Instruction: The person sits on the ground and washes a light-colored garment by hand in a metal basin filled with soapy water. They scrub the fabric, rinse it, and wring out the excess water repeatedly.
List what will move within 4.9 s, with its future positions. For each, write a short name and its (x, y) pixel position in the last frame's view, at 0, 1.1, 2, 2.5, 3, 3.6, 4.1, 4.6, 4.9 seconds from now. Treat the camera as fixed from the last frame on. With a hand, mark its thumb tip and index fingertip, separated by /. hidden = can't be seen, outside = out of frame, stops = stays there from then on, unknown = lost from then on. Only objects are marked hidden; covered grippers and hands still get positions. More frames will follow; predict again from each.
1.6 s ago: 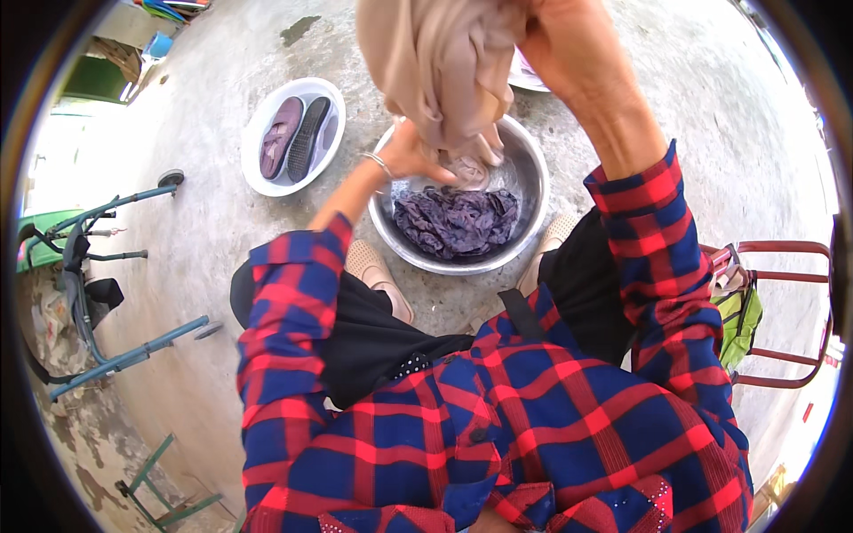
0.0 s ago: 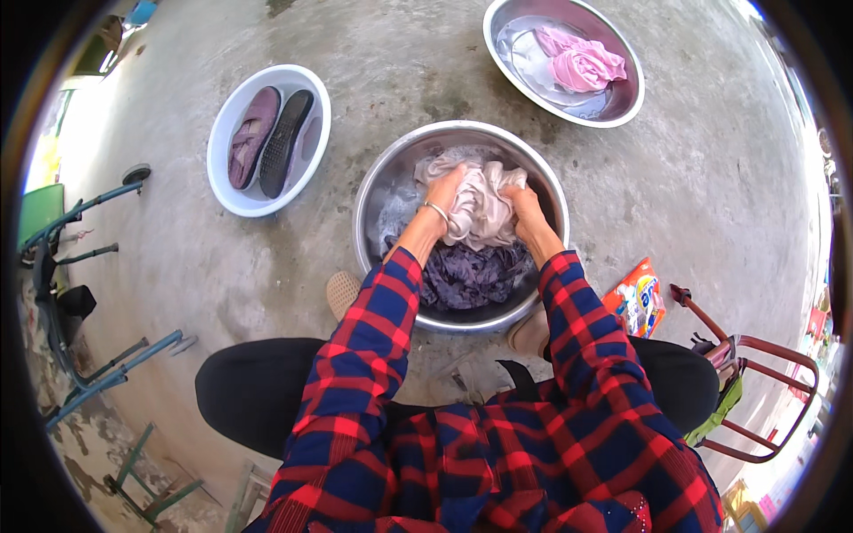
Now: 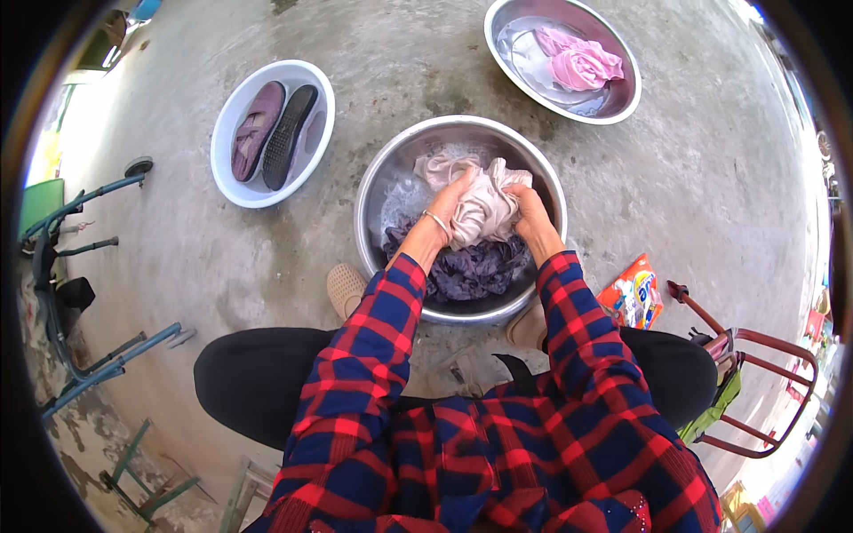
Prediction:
light beige garment: (482, 200) (464, 187) (496, 207) (463, 211) (499, 214) (491, 215) (503, 186) (465, 166) (460, 212)
left hand: (463, 166)/(476, 178) (452, 195)/(441, 178) (577, 181)/(583, 38) (407, 191)/(412, 159) (523, 120)/(546, 9) (490, 189)/(529, 91) (469, 209)/(465, 175) (437, 154)/(427, 88) (452, 183)/(459, 111)
right hand: (504, 188)/(499, 179) (483, 192)/(490, 181) (530, 178)/(518, 153) (514, 213)/(519, 150) (557, 200)/(564, 134) (505, 212)/(491, 151) (568, 156)/(541, 139) (538, 170)/(523, 152) (507, 228)/(489, 132)

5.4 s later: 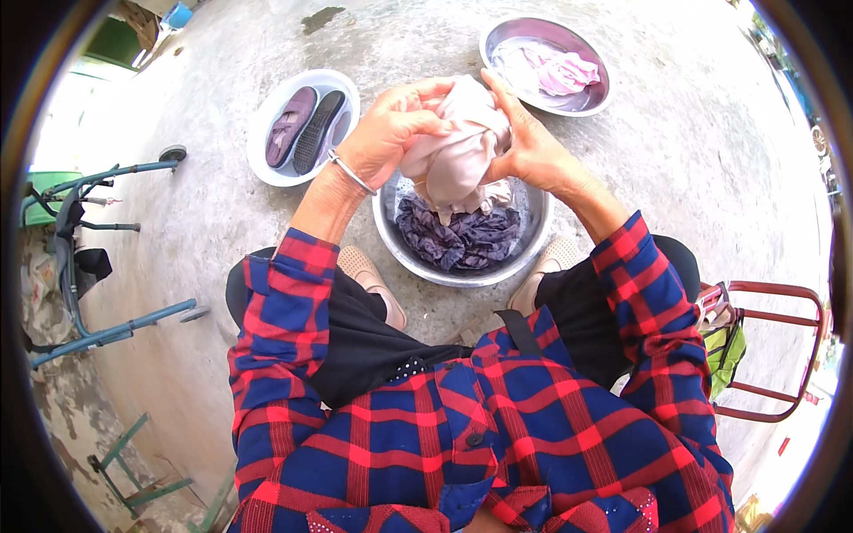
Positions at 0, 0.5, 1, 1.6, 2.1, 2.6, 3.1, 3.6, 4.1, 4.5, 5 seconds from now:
light beige garment: (456, 147) (490, 128) (495, 121) (455, 127) (457, 126) (452, 168) (457, 178) (479, 190) (472, 190) (474, 188) (443, 186)
left hand: (449, 122)/(465, 89) (458, 160)/(449, 99) (459, 146)/(464, 138) (373, 87)/(402, 73) (373, 108)/(403, 86) (381, 153)/(409, 134) (451, 165)/(444, 152) (455, 156)/(467, 156) (444, 157)/(461, 156) (436, 151)/(455, 154) (383, 149)/(414, 134)
right hand: (487, 171)/(479, 89) (519, 113)/(505, 92) (529, 95)/(516, 79) (494, 153)/(502, 99) (481, 136)/(465, 111) (472, 177)/(474, 140) (457, 155)/(466, 149) (467, 143)/(481, 143) (460, 147)/(475, 147) (475, 141)/(484, 148) (454, 189)/(445, 147)

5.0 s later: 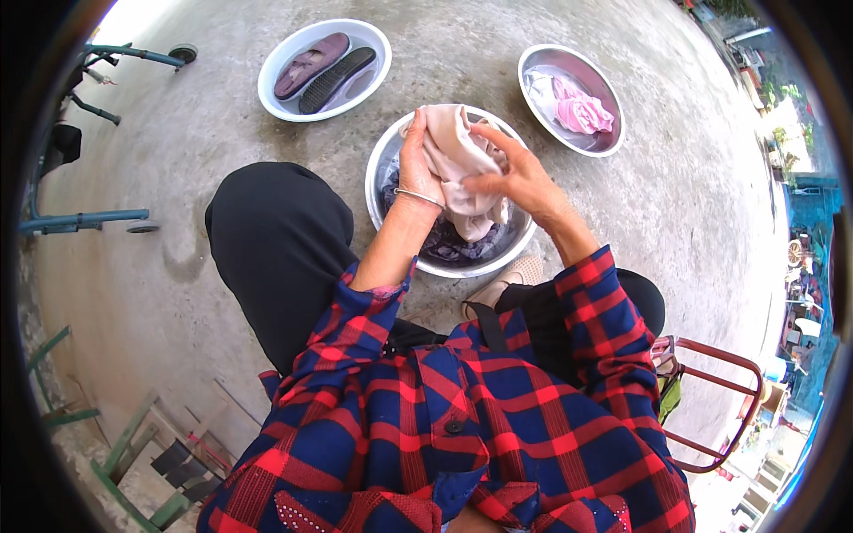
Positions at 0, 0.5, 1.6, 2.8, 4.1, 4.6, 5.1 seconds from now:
light beige garment: (460, 167) (491, 152) (524, 162) (491, 163) (486, 161) (477, 162) (482, 226)
left hand: (417, 111)/(450, 110) (419, 105)/(444, 100) (493, 171)/(488, 130) (482, 120)/(494, 111) (444, 100)/(460, 96) (399, 99)/(424, 103) (455, 122)/(475, 140)
right hand: (473, 172)/(474, 133) (548, 119)/(525, 127) (564, 116)/(551, 113) (510, 151)/(519, 123) (545, 119)/(541, 122) (532, 133)/(523, 128) (469, 152)/(479, 162)

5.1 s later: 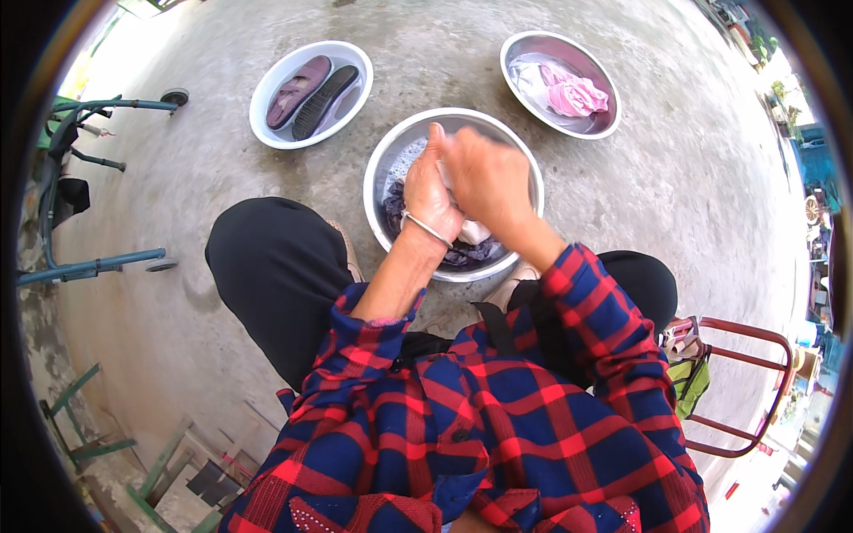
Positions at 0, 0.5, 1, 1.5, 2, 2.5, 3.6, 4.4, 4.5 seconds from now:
light beige garment: (472, 229) (480, 171) (473, 202) (465, 233) (466, 209) (466, 210) (458, 176) (450, 183) (449, 190)
left hand: (430, 128)/(452, 143) (425, 136)/(440, 157) (438, 145)/(452, 152) (440, 141)/(457, 153) (433, 139)/(453, 149) (439, 137)/(452, 151) (440, 126)/(449, 128) (392, 115)/(417, 134) (394, 117)/(418, 138)
right hand: (446, 157)/(459, 165) (431, 171)/(447, 176) (435, 165)/(451, 167) (434, 161)/(456, 159) (442, 152)/(462, 157) (435, 157)/(458, 145) (493, 121)/(478, 109) (455, 144)/(459, 142) (448, 152)/(453, 146)

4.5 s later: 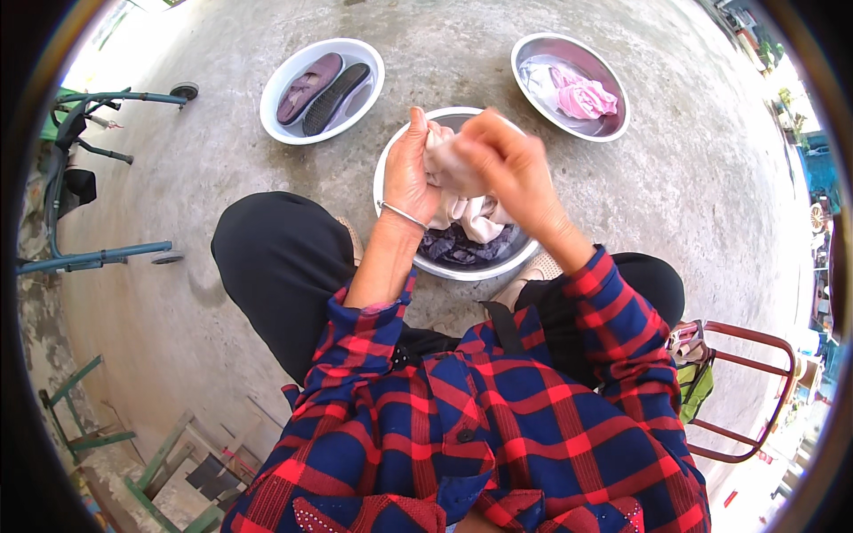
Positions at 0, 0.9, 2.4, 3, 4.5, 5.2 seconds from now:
light beige garment: (462, 187) (439, 176) (481, 182) (435, 145) (481, 148) (503, 136)
left hand: (409, 113)/(433, 135) (439, 126)/(461, 152) (470, 112)/(482, 124) (299, 83)/(320, 84) (478, 139)/(482, 132) (454, 72)/(473, 83)
right hand: (464, 149)/(468, 143) (452, 166)/(462, 166) (489, 106)/(490, 130) (479, 152)/(455, 135) (536, 128)/(536, 91) (563, 138)/(555, 140)

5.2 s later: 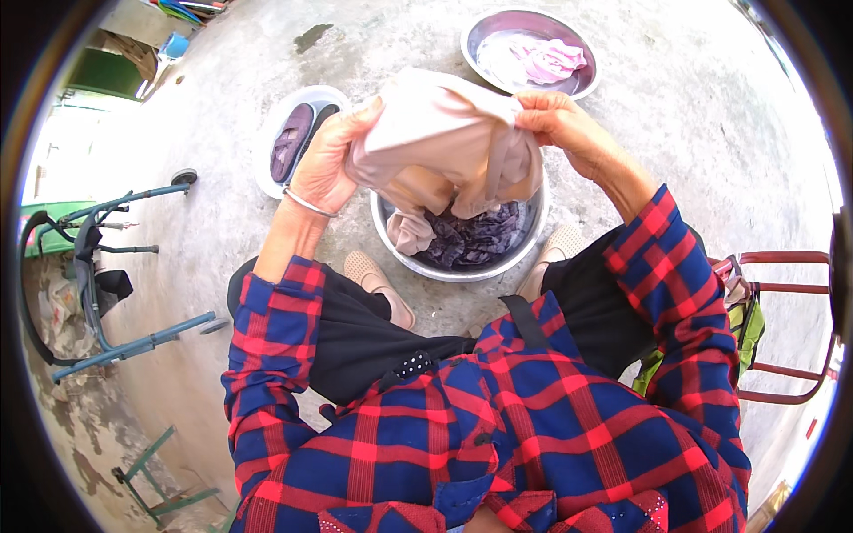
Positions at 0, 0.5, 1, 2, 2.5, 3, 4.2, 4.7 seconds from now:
light beige garment: (446, 140) (419, 157) (418, 160) (444, 167) (431, 171) (436, 176) (440, 205) (419, 189)
left hand: (371, 103)/(398, 102) (410, 178)/(417, 182) (416, 147)/(407, 118) (374, 141)/(407, 150) (363, 160)/(373, 149) (338, 160)/(338, 154) (408, 188)/(428, 197) (375, 169)/(375, 170)
right hand: (511, 116)/(505, 121) (422, 186)/(404, 163) (444, 245)/(427, 229) (510, 105)/(506, 114) (501, 117)/(495, 128) (509, 115)/(505, 126) (479, 231)/(482, 213) (484, 165)/(484, 166)

